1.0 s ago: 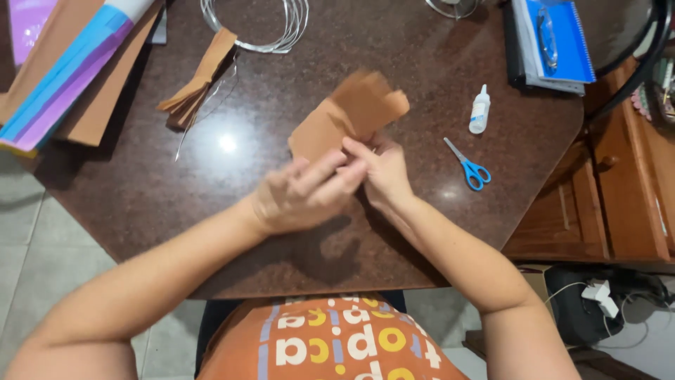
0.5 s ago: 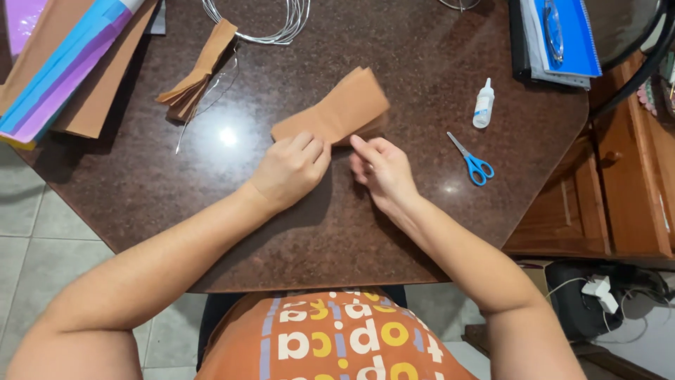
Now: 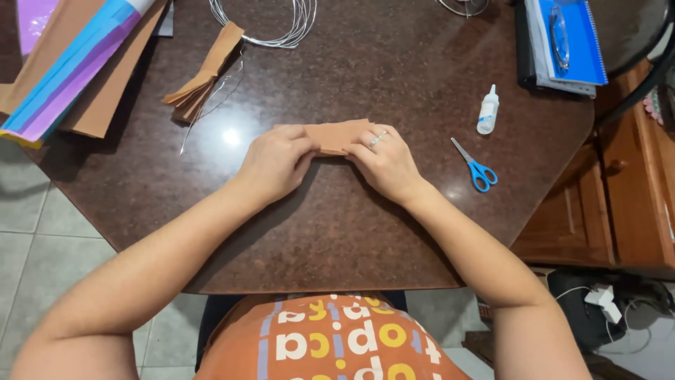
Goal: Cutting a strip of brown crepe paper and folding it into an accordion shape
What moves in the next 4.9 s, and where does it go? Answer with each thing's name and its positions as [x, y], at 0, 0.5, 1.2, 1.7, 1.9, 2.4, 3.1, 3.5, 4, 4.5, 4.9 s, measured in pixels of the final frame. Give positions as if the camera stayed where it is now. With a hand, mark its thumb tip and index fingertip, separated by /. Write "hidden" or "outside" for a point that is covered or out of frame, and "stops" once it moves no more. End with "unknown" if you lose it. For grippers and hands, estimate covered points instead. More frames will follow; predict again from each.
brown crepe paper strip stack: [333, 137] [330, 139] [329, 138] [331, 139] [332, 138] [330, 136] [328, 137] [332, 131] [332, 137] [344, 85] [328, 115]
left hand: [314, 152]/[310, 155] [307, 148]/[307, 145] [306, 150]/[302, 147] [306, 152]/[301, 144] [305, 153]/[302, 145] [301, 143]/[296, 138] [301, 150]/[296, 143] [324, 159]/[335, 144] [296, 153]/[309, 138] [330, 115]/[329, 113] [329, 133]/[327, 134]
right hand: [346, 151]/[347, 149] [352, 144]/[351, 142] [352, 147]/[354, 142] [353, 146]/[358, 141] [354, 145]/[359, 139] [355, 143]/[358, 136] [353, 143]/[356, 136] [340, 143]/[333, 130] [349, 164]/[362, 131] [346, 94]/[356, 92] [337, 133]/[340, 139]

